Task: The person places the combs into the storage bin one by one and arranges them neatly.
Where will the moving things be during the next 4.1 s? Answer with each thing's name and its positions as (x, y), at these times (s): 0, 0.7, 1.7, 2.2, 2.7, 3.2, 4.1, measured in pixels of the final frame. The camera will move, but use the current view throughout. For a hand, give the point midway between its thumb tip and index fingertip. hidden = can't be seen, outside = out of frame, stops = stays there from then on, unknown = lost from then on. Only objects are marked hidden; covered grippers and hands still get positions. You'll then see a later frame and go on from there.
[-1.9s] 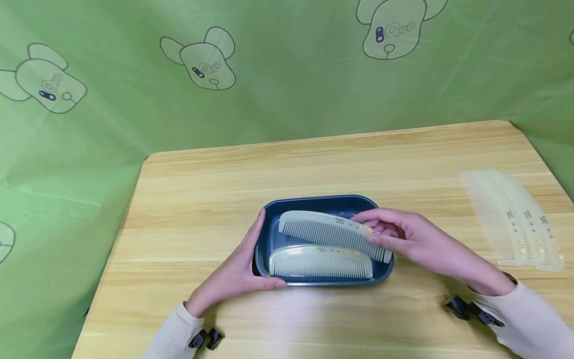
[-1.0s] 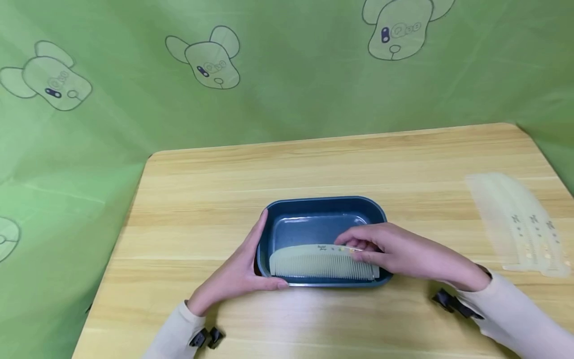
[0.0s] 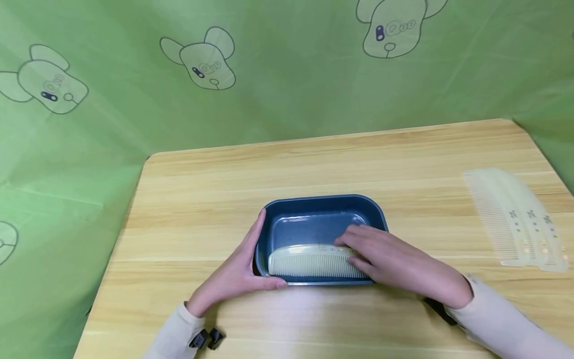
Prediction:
pale translucent comb: (499, 216) (499, 216) (499, 216) (499, 216) (499, 216) (499, 216) (482, 212)
right hand: (353, 250) (359, 245) (433, 219) (465, 215) (485, 213) (501, 216) (510, 219)

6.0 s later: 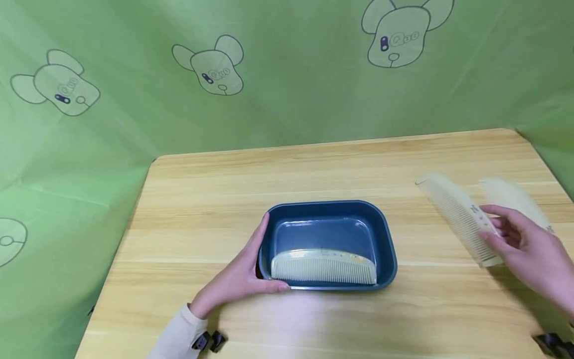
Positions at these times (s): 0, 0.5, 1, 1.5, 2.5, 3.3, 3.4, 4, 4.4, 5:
pale translucent comb: (461, 217) (449, 215) (436, 214) (419, 215) (381, 226) (352, 231) (350, 232) (334, 243) (328, 248) (324, 263)
right hand: (490, 221) (480, 218) (469, 217) (453, 217) (419, 225) (390, 229) (387, 230) (369, 239) (363, 243) (352, 251)

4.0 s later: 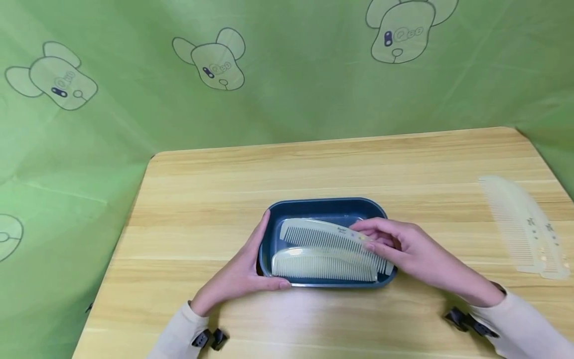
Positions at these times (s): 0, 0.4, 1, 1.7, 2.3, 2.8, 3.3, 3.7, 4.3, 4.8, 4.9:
pale translucent comb: (335, 240) (330, 245) (326, 260) stops
right hand: (371, 237) (364, 241) (354, 248) (352, 251) (350, 251) (350, 253) (350, 251) (357, 243) (378, 234) (410, 224) (418, 221)

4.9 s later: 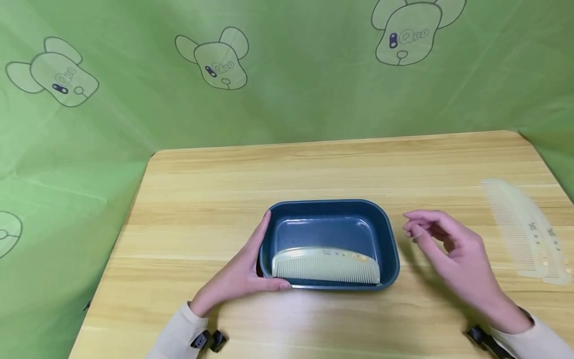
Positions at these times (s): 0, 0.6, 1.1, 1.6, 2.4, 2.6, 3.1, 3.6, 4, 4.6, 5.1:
pale translucent comb: (519, 228) (519, 228) (519, 228) (519, 228) (519, 228) (519, 228) (513, 221) (514, 220) (515, 219) (509, 218) (480, 212)
right hand: (421, 224) (443, 221) (471, 214) (492, 217) (520, 225) (524, 227) (533, 230) unknown

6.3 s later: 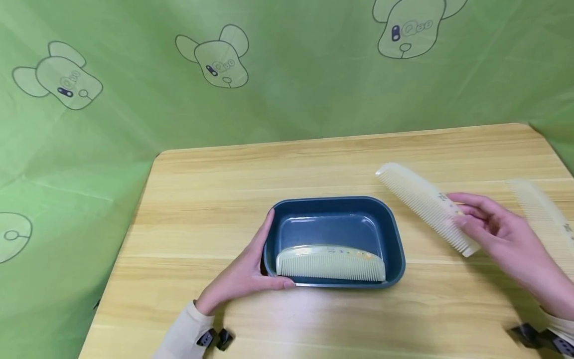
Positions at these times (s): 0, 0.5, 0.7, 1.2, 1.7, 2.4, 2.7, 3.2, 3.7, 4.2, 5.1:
pale translucent comb: (429, 205) (408, 208) (397, 213) (372, 224) (353, 235) (337, 254) (333, 259) stops
right hand: (463, 206) (443, 210) (433, 213) (410, 222) (391, 230) (369, 242) (364, 247) (359, 251) (357, 250) (356, 252) (381, 241)

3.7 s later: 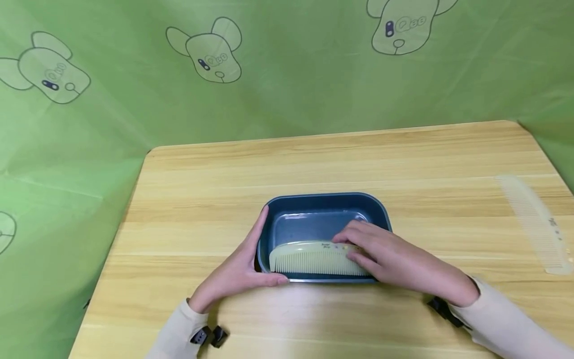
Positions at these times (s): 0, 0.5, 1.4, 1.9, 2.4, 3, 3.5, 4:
right hand: (351, 246) (350, 248) (374, 237) (391, 230) (413, 219) (453, 210) (483, 208) (515, 208)

